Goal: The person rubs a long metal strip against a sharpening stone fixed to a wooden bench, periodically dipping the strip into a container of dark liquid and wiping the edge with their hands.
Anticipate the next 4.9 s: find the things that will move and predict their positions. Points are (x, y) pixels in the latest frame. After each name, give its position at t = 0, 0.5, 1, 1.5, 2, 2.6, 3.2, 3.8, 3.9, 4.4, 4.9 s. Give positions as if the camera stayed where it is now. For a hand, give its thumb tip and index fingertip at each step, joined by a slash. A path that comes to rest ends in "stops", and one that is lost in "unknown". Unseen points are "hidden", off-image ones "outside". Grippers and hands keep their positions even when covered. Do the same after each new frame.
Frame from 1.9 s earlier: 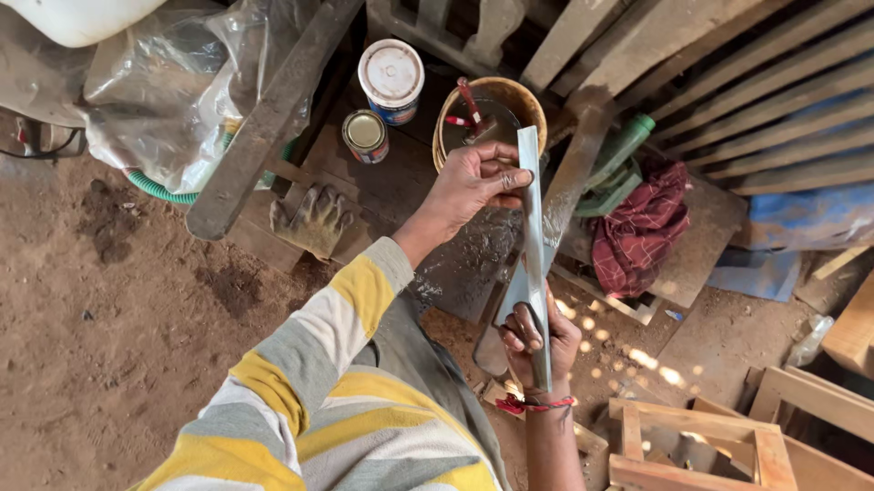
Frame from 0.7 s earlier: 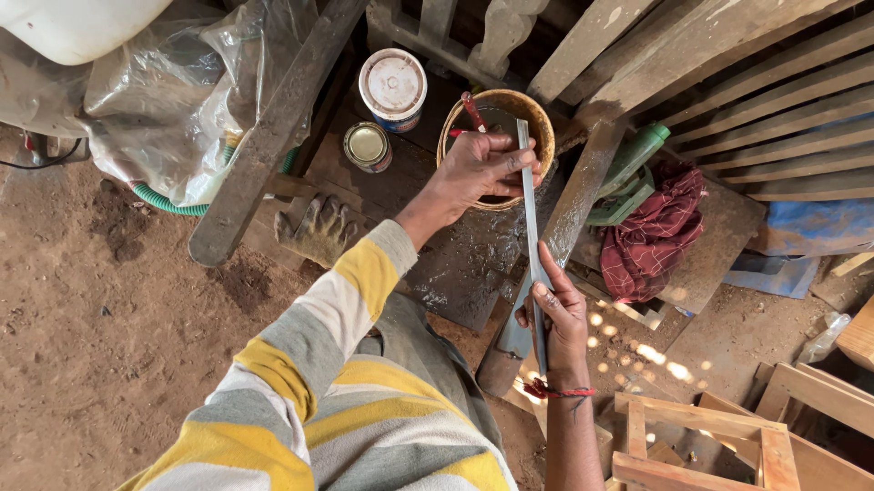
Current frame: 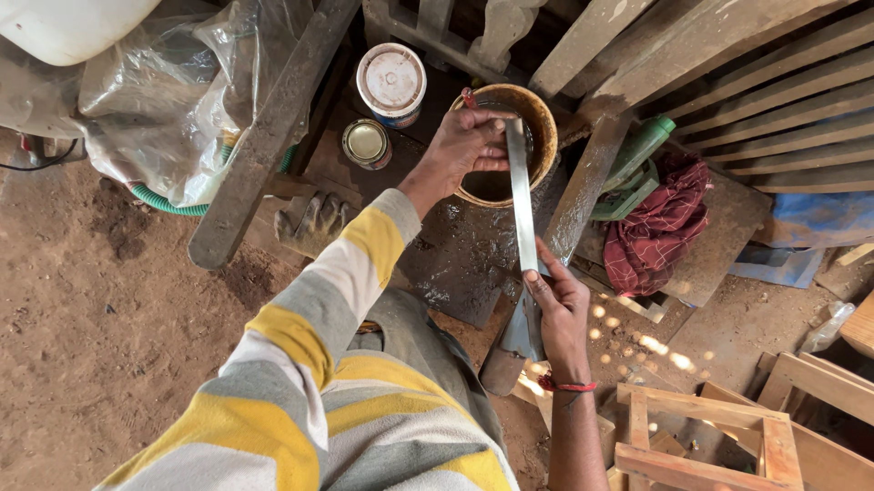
long flat metal strip: (527, 240) (526, 244) hidden hidden hidden hidden hidden (541, 184) (535, 192) (528, 231) (531, 237)
left hand: (506, 123)/(516, 122) (486, 150)/(493, 140) (511, 201)/(498, 159) (477, 125)/(475, 108) (485, 121)/(486, 106) (501, 146)/(503, 134) (480, 88)/(486, 72) (533, 260)/(542, 229) (505, 185)/(507, 172) (440, 111)/(451, 91) (441, 112)/(452, 93)
right hand: (528, 275)/(538, 244) (532, 237)/(529, 220) (503, 181)/(493, 180) (514, 160)/(509, 159) (525, 150)/(516, 148) (530, 114)/(513, 121) (538, 155)/(517, 158) (543, 177)/(525, 164) (544, 187)/(526, 169) (544, 229)/(511, 189) (549, 238)/(514, 194)

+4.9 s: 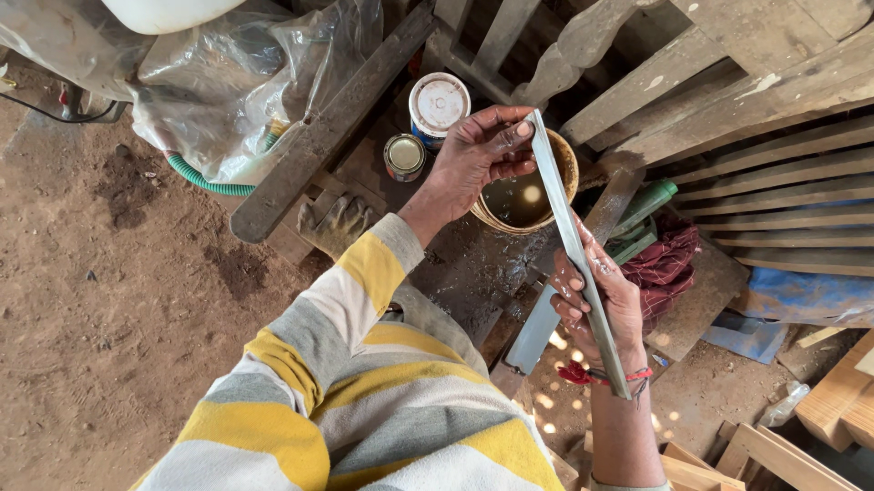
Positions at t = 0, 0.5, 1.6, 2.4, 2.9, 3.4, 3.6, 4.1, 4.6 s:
long flat metal strip: (576, 251) (572, 250) (449, 227) (361, 212) (351, 202) (301, 223) (261, 219) (268, 229) (285, 211)
left hand: (522, 129)/(533, 116) (517, 127)/(528, 115) (345, 171)/(335, 124) (263, 192)/(265, 172) (254, 194)/(263, 173) (175, 229)/(169, 215) (138, 253)/(131, 237) (143, 266)/(156, 252) (217, 241)/(223, 227)
right hand: (599, 251)/(567, 212) (587, 248)/(563, 208) (453, 225)/(437, 187) (373, 206)/(355, 198) (372, 203)/(357, 184) (349, 222)/(328, 196) (343, 207)/(327, 178) (358, 225)/(333, 182) (375, 204)/(364, 163)

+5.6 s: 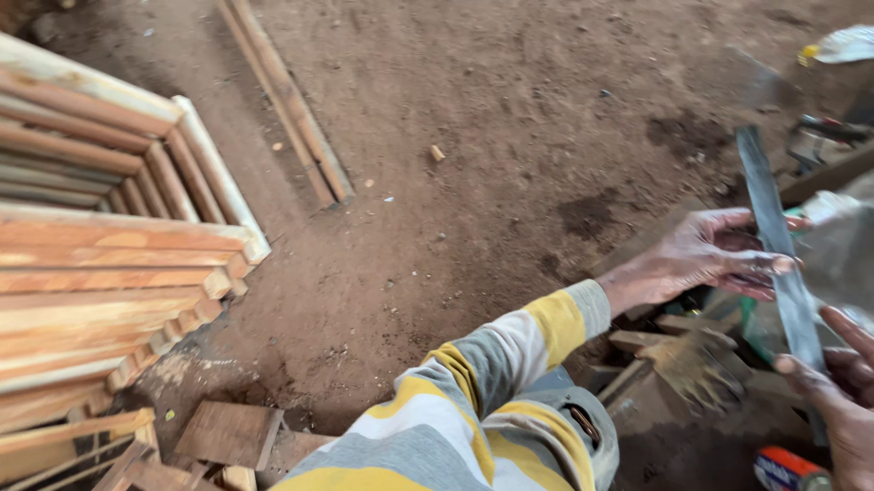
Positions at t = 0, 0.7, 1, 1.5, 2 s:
long flat metal strip: (787, 277) (870, 380) outside outside outside
left hand: (773, 264)/(792, 231) outside outside outside outside
right hand: (780, 372)/(829, 333) (856, 459)/(858, 419) outside outside outside

